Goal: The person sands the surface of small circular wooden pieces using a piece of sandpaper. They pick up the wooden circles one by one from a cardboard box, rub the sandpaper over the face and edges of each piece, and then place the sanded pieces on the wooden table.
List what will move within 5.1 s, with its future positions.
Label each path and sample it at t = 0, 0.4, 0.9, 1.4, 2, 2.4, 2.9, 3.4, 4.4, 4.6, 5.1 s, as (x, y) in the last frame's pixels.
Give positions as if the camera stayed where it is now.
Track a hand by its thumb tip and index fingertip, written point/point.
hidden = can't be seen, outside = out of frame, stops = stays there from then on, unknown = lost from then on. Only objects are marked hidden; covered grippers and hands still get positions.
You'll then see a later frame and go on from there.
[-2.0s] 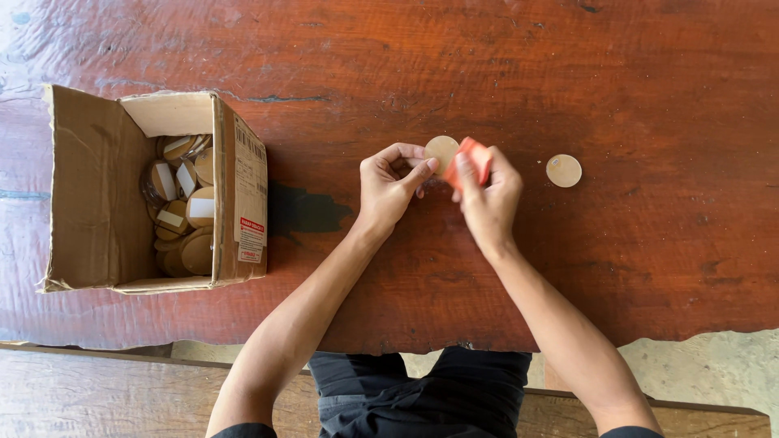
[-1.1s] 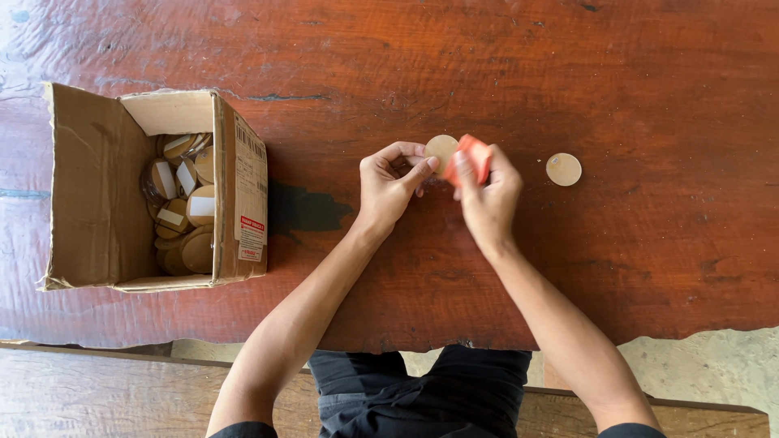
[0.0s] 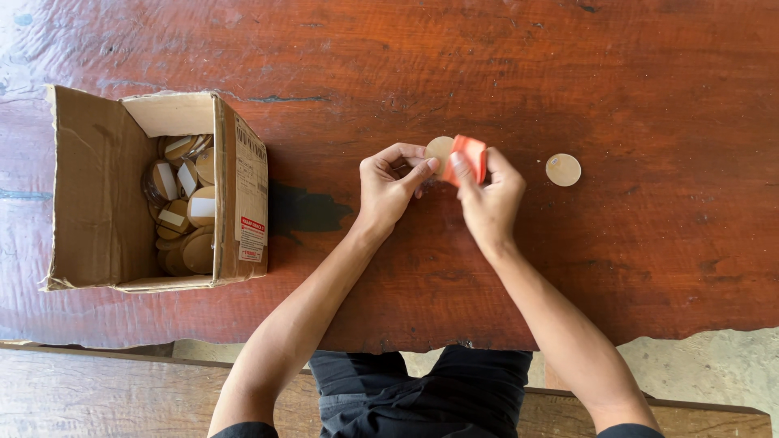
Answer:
round wooden disc: (442, 155) (440, 155) (441, 156) (443, 157) (436, 158) (435, 159) (436, 164) (444, 164) (447, 170) stops
right hand: (456, 155)/(463, 173) (453, 155)/(465, 177) (453, 154)/(468, 177) (462, 149)/(477, 173) (445, 158)/(467, 182) (447, 156)/(469, 179) (446, 158)/(469, 179) (453, 152)/(474, 174) (451, 152)/(470, 158) (448, 153)/(466, 157) (456, 149)/(472, 152)

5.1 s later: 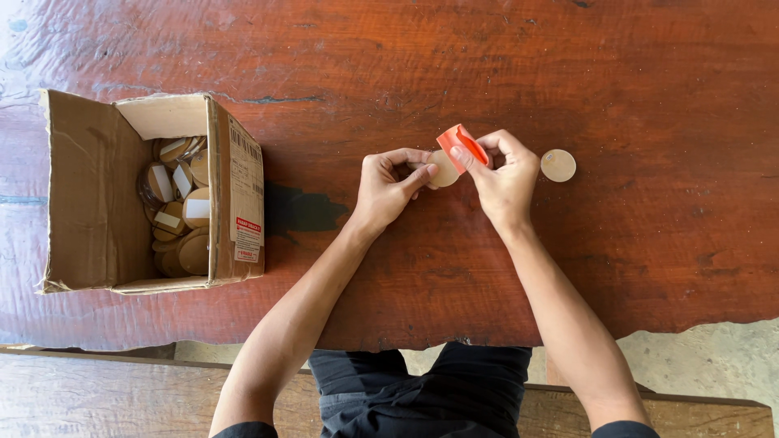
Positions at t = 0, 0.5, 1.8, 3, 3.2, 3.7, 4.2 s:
folded orange sandpaper: (463, 146) (461, 147) (447, 162) (449, 154) (453, 150) stops
right hand: (451, 146)/(467, 148) (449, 149)/(463, 148) (441, 154)/(448, 160) (442, 151)/(456, 152) (445, 150)/(460, 151) stops

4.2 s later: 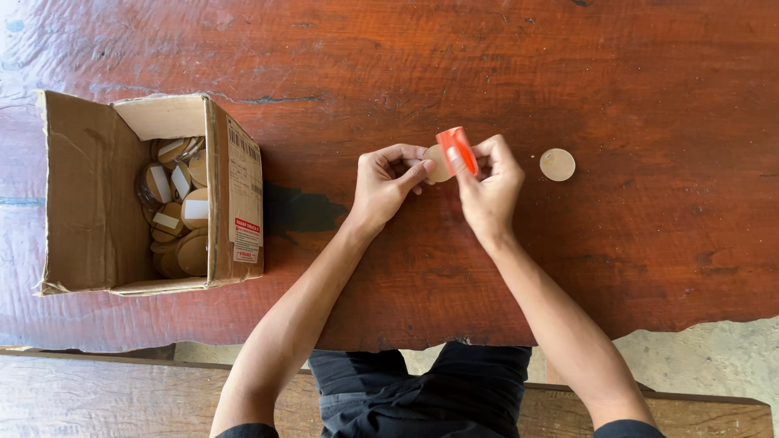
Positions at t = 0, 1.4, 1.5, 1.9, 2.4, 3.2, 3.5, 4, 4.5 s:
folded orange sandpaper: (458, 151) (448, 163) (461, 158) (453, 163) (462, 160) (458, 163) (452, 168) (501, 143) (481, 186)
round wooden disc: (439, 163) (433, 152) (436, 154) (435, 152) (435, 150) (436, 149) (434, 149) (443, 159) (554, 158)
left hand: (432, 162)/(432, 157) (429, 158)/(425, 153) (429, 157)/(425, 152) (427, 157)/(424, 152) (427, 156)/(422, 152) (426, 154)/(422, 150) (425, 153)/(421, 150) (436, 160)/(433, 154) (541, 158)/(550, 150)
right hand: (450, 147)/(464, 153) (443, 162)/(451, 165) (451, 158)/(458, 163) (444, 163)/(451, 169) (447, 163)/(450, 169) (443, 164)/(445, 170) (442, 162)/(446, 170) (492, 147)/(494, 163) (473, 181)/(484, 201)

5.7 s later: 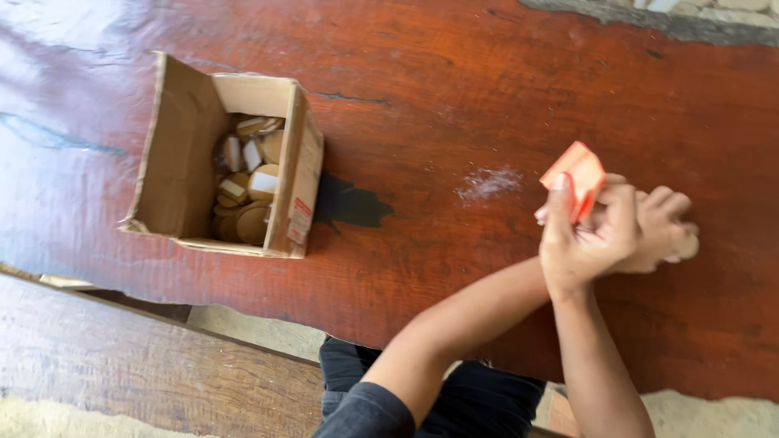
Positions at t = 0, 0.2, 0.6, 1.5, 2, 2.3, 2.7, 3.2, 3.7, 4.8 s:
folded orange sandpaper: (576, 178) (587, 177) (592, 170) (582, 157) (571, 161) (570, 162) (593, 154) (552, 166) (534, 180) (552, 177)
round wooden disc: (686, 246) (707, 249) (718, 238) stops
round wooden disc: (688, 248) (707, 251) (709, 242) hidden hidden hidden hidden hidden hidden hidden
round wooden disc: hidden hidden hidden hidden (291, 133) (273, 126) (489, 155) (520, 162) stops
left hand: (548, 167)/(556, 183) (555, 182)/(558, 190) (581, 224)/(577, 223) (298, 128)/(280, 115) (288, 125)/(282, 125) (265, 115)/(261, 117) (454, 147)/(465, 143) (515, 158)/(508, 160) stops
right hand: (570, 174)/(590, 206) (593, 170)/(621, 208) (586, 169)/(602, 194) (578, 161)/(585, 179) (567, 163)/(572, 183) (566, 162)/(572, 186) (579, 154)/(597, 148) (549, 163)/(554, 166) (528, 171)/(526, 185) (543, 171)/(541, 188)

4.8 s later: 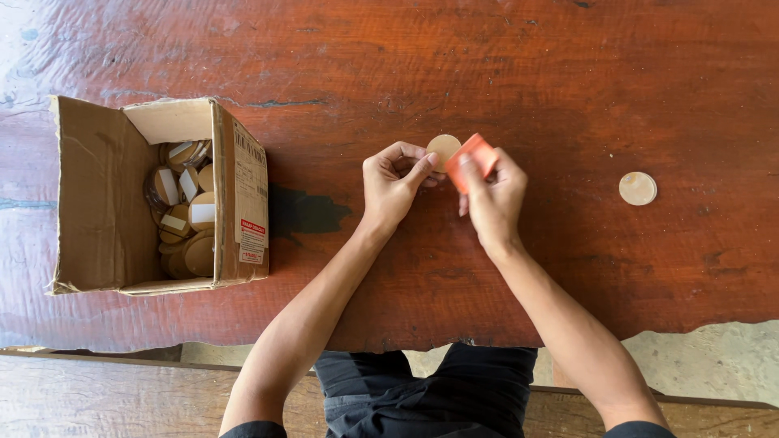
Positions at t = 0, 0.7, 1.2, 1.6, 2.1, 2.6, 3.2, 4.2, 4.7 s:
folded orange sandpaper: (472, 163) (450, 176) (455, 171) (448, 175) (465, 163) (480, 154) (458, 163) (456, 163) (465, 158)
right hand: (462, 159)/(465, 175) (448, 169)/(452, 182) (453, 166)/(456, 179) (447, 171)/(450, 184) (458, 163)/(463, 173) (470, 156)/(477, 168) (458, 159)/(468, 171) stops

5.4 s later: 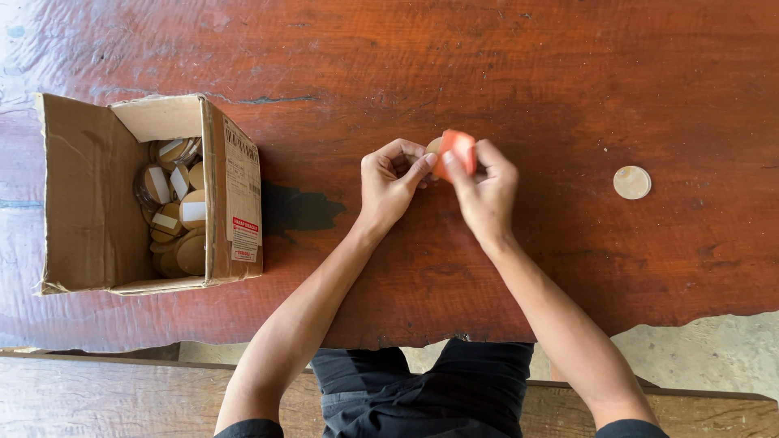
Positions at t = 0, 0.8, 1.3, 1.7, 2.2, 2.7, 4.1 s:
folded orange sandpaper: (455, 156) (468, 149) (458, 153) (464, 149) (455, 154) (457, 152) (474, 143)
right hand: (456, 152)/(464, 165) (459, 149)/(469, 164) (455, 152)/(467, 166) (456, 148)/(468, 163) (449, 149)/(465, 161) (452, 151)/(465, 161) (461, 145)/(477, 155)

